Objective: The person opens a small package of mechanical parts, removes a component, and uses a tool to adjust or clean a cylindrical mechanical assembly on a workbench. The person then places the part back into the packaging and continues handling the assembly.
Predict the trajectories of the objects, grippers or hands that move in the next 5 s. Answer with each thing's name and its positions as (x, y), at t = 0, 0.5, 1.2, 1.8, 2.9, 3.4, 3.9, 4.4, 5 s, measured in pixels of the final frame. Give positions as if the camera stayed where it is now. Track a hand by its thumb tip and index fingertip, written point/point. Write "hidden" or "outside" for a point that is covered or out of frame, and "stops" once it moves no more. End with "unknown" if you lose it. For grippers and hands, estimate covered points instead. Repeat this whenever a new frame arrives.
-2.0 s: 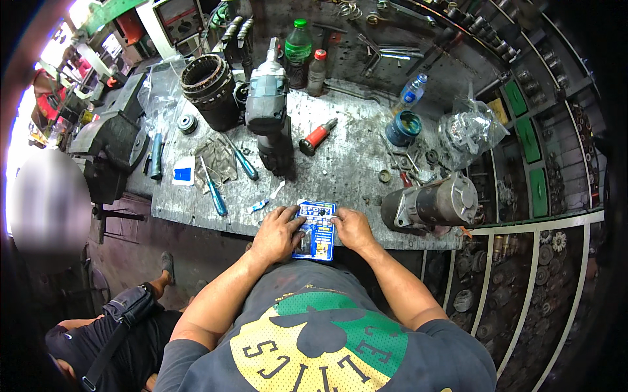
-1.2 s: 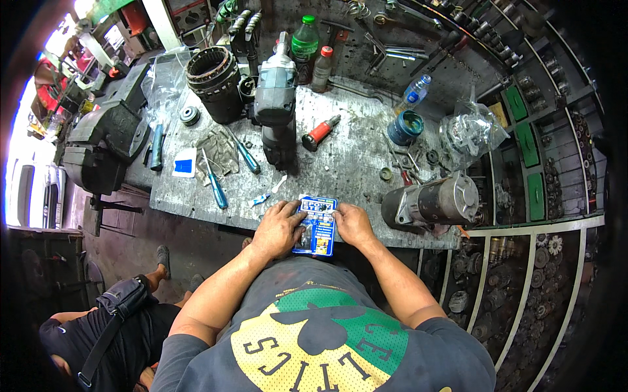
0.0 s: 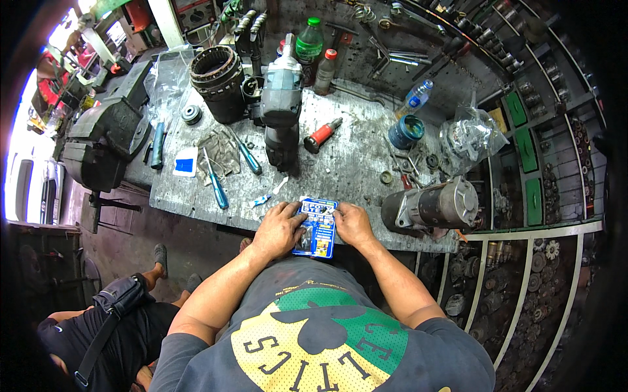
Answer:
small epoxy tube: (332, 213) (340, 211) (353, 209) (333, 208) (301, 231) (298, 227) (279, 204) (260, 179) (260, 179)
left hand: (303, 231)/(306, 214) (303, 231)/(305, 215) (320, 179)/(327, 172) (311, 207)/(311, 202) (296, 230)/(296, 225) (291, 228)/(289, 230) (264, 198)/(261, 196) (292, 245)/(277, 241) (293, 231)/(294, 225)
right hand: (335, 212)/(339, 214) (335, 217)/(335, 216) (353, 213)/(346, 208) (329, 211)/(327, 205) (300, 233)/(293, 235) (300, 229)/(302, 230) (300, 208)/(304, 182) (328, 246)/(336, 248) (317, 249)/(324, 246)

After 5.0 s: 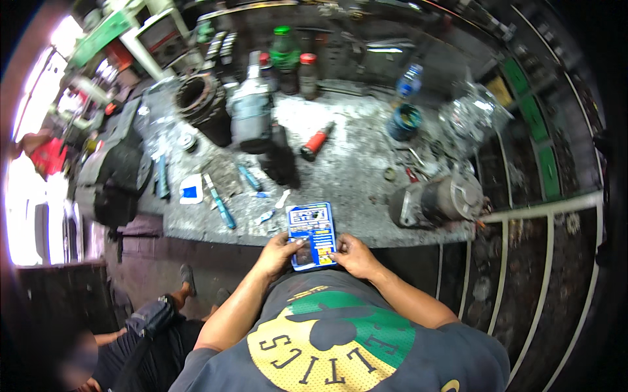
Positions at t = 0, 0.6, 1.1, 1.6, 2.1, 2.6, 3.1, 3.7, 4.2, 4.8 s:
blue epoxy steel package: (312, 236) (276, 233) (233, 260) (158, 293) (124, 295) (96, 270) (76, 249) (77, 239) (75, 221) (80, 225)
grey-green rag: hidden hidden hidden (108, 147) (108, 147) (108, 147) (108, 147) (121, 138) (92, 100) (105, 153)
left hand: (302, 241)/(304, 235) (266, 232)/(268, 228) (232, 258)/(236, 254) (164, 292)/(160, 284) (127, 296)/(126, 290) (98, 271)/(99, 266) (79, 249)/(79, 242) (78, 239)/(80, 235) (76, 222)/(78, 218) (82, 223)/(85, 218)
right hand: (328, 255)/(335, 251) (312, 255)/(312, 246) (293, 261)/(292, 255) (198, 275)/(200, 269) (146, 271)/(148, 266) (102, 251)/(101, 240) (88, 202)/(87, 184) (126, 139)/(131, 134) (94, 106)/(98, 102) (103, 232)/(104, 213)

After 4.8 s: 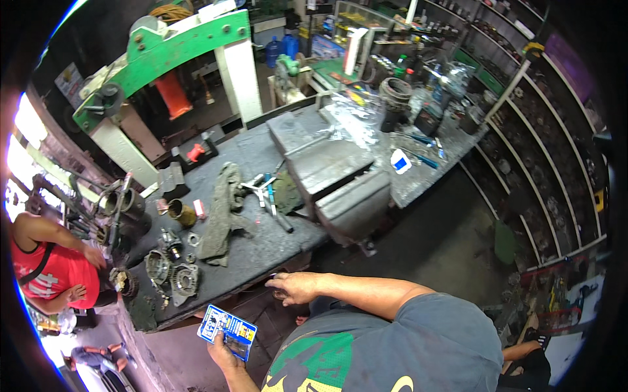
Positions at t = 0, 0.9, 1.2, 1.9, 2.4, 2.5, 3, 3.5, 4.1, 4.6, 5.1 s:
blue epoxy steel package: (227, 333) (334, 248) (357, 232) (367, 243) (387, 219) (394, 209) (433, 187) (464, 162) (453, 134) (468, 153) (482, 156)
tool with thick teal handle: (372, 167) (372, 167) (372, 167) (352, 148) (350, 166) (350, 166) (350, 166) (350, 166) hidden hidden hidden
left hand: (218, 332)/(216, 324) (326, 247)/(310, 233) (352, 229)/(335, 219) (361, 241)/(342, 234) (383, 213)/(369, 204) (391, 202)/(378, 193) (431, 181)/(423, 175) (462, 156)/(459, 152) (452, 130)/(448, 127) (467, 148)/(460, 147) (482, 153)/(474, 152)
right hand: (287, 303)/(269, 282) (423, 157)/(424, 152) (397, 171)/(394, 156) (357, 166)/(352, 152) (389, 213)/(380, 196) (401, 213)/(395, 197) (440, 205)/(436, 191) (481, 189)/(479, 181) (489, 147)/(488, 149) (475, 126)/(472, 128) (481, 131)/(481, 121)

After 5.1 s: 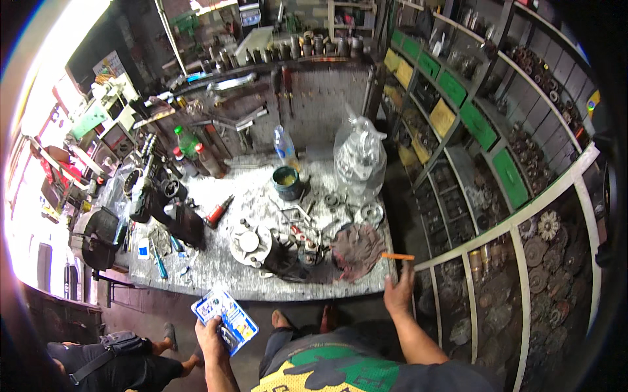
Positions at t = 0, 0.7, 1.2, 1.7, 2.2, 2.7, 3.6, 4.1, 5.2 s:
blue epoxy steel package: (226, 320) (217, 328) (201, 325) (221, 380) outside outside outside outside outside
reddish-brown rag: (357, 250) (364, 224) (360, 233) stops
thin metal mixing blade: hidden hidden hidden hidden hidden hidden hidden outside (180, 387)
left hand: (217, 317)/(214, 306) (209, 326)/(207, 315) (193, 324)/(192, 315) (214, 383)/(210, 377) outside outside outside outside (178, 391)/(180, 386)
right hand: (386, 277)/(403, 259) (363, 230)/(370, 229) (324, 317)/(329, 312) (293, 310)/(291, 302) (253, 338)/(246, 332) (208, 383)/(209, 379) outside outside (189, 391)/(187, 388)

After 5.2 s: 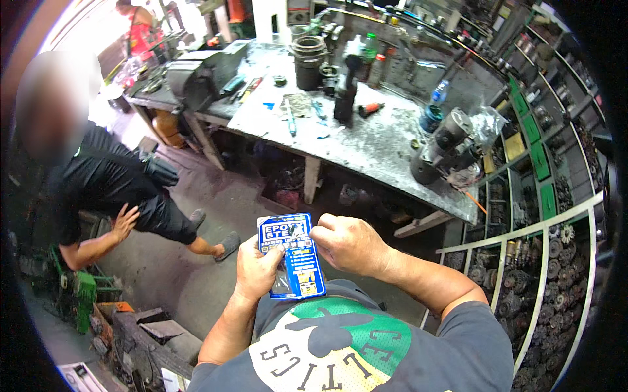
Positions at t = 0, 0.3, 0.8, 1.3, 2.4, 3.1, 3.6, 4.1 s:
blue epoxy steel package: (291, 256) (337, 220) (358, 172) (370, 169) (383, 164) (382, 158) (385, 162) (387, 162)
thin metal mixing blade: (306, 235) (364, 193) (377, 154) (391, 149) (403, 140) (401, 140) (404, 143) (408, 146)
left hand: (281, 248)/(287, 241) (329, 208)/(336, 204) (354, 160)/(359, 160) (365, 158)/(369, 157) (376, 153)/(381, 152) (374, 147)/(380, 144) (378, 149)/(382, 148) (380, 148)/(384, 148)
right hand: (318, 242)/(323, 236) (371, 206)/(376, 202) (390, 162)/(395, 160) (399, 152)/(404, 149) (409, 149)/(414, 147) (411, 151)/(415, 147) (410, 148)/(415, 144) (413, 152)/(418, 148)

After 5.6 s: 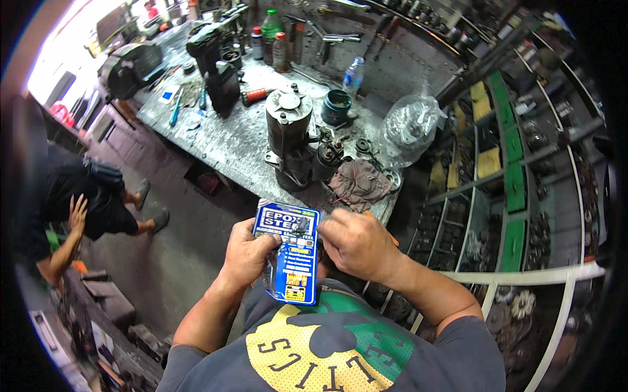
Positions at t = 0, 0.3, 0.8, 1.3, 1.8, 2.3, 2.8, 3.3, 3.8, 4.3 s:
blue epoxy steel package: (287, 253) (324, 258) (333, 261) (340, 260) (342, 255) (348, 251) (356, 245) (353, 243) stops
thin metal mixing blade: (310, 232) (346, 229) (352, 234) (355, 235) (361, 216) (366, 216) (371, 219) (370, 209) (361, 208) (366, 214)
left hand: (277, 237)/(288, 230) (312, 247)/(319, 239) (319, 252)/(324, 243) (324, 251)/(329, 242) (329, 246)/(334, 237) (335, 241)/(340, 232) (343, 236)/(347, 227) (340, 234)/(344, 227) (332, 234)/(336, 224) (337, 232)/(342, 224)
right hand: (325, 237)/(328, 233) (361, 233)/(365, 228) (367, 239)/(370, 234) (372, 236)/(375, 230) (378, 219)/(371, 211) (383, 220)/(384, 215) (386, 219)/(384, 213) (384, 213)/(384, 205) (378, 213)/(371, 204) (384, 209)/(376, 203)

